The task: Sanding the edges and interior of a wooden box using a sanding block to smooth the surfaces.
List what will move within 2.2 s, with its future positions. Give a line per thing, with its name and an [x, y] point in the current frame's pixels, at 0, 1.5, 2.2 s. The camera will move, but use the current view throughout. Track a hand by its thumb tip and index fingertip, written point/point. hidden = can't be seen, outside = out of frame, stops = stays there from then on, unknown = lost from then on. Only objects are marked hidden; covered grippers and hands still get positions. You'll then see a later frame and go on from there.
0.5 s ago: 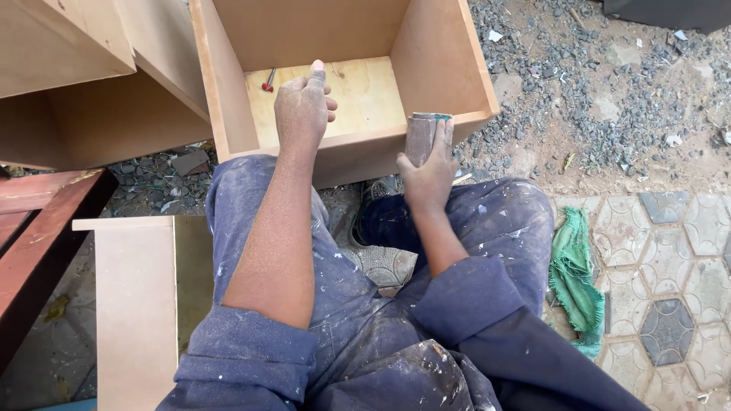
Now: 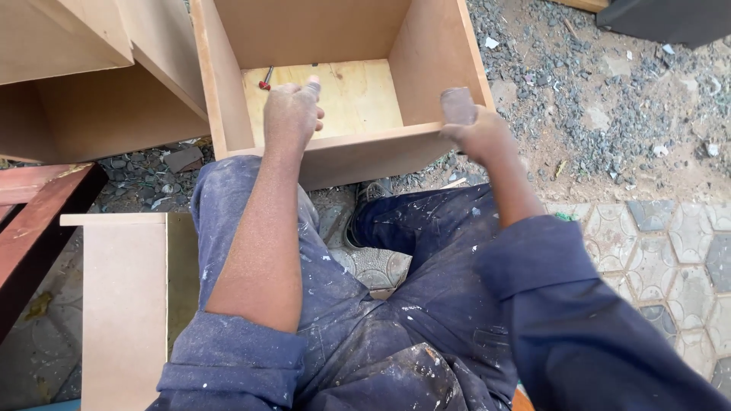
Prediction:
sanding block: [459, 111] [448, 119] [399, 123]
left hand: [311, 81]/[315, 98] [332, 86]/[347, 90] [342, 77]/[352, 93]
right hand: [449, 132]/[459, 128] [432, 144]/[459, 118] [382, 148]/[402, 138]

